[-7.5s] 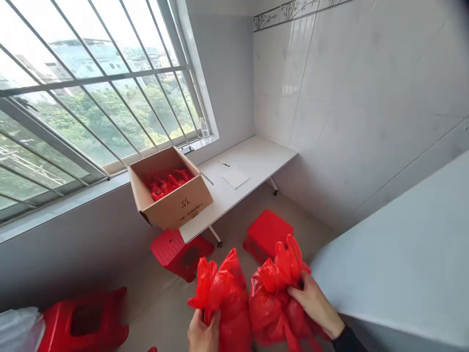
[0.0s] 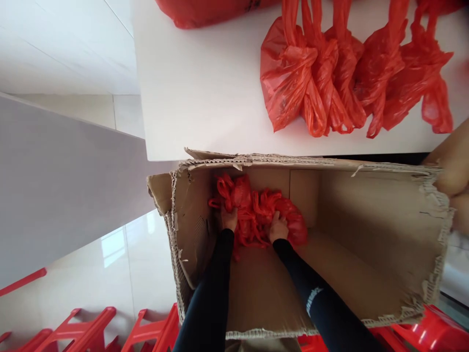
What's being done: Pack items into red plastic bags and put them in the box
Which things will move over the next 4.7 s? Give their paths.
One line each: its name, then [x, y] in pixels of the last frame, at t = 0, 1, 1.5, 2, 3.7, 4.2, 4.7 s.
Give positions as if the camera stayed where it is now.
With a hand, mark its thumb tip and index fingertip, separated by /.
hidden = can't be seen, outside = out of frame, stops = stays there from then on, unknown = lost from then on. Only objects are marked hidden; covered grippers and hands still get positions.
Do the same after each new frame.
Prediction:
bunch of red plastic bags: [255, 213] [274, 235] hidden hidden hidden hidden outside
left hand: [235, 205]/[228, 202] [254, 213]/[253, 210] unknown
right hand: [265, 221]/[271, 214] [281, 232]/[284, 226] unknown

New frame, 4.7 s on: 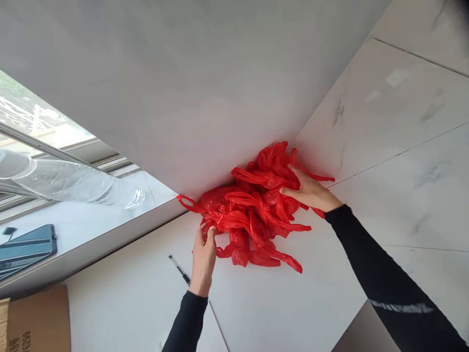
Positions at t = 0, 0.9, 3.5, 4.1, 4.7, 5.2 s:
bunch of red plastic bags: [248, 217] [257, 234] stops
left hand: [212, 226]/[211, 223] outside outside outside outside outside
right hand: [282, 189]/[290, 164] [205, 319]/[200, 311] outside outside outside outside

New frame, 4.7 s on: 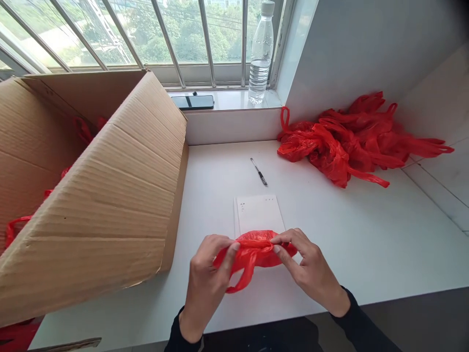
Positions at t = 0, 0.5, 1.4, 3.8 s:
small red plastic bag: [254, 251] [255, 258] [242, 255] [257, 263]
left hand: [237, 247]/[239, 249] [232, 251]/[234, 252] [219, 252]/[220, 240] [238, 253]/[237, 279]
right hand: [278, 247]/[273, 246] [285, 247]/[282, 249] [267, 269]/[252, 257] [278, 265]/[272, 271]

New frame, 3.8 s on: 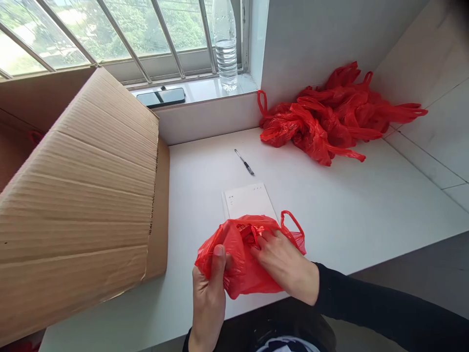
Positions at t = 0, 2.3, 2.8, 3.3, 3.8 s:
small red plastic bag: [245, 254] [192, 236] [216, 247] [246, 262] [255, 255]
right hand: [269, 252]/[264, 258] [226, 224]/[228, 229] unknown

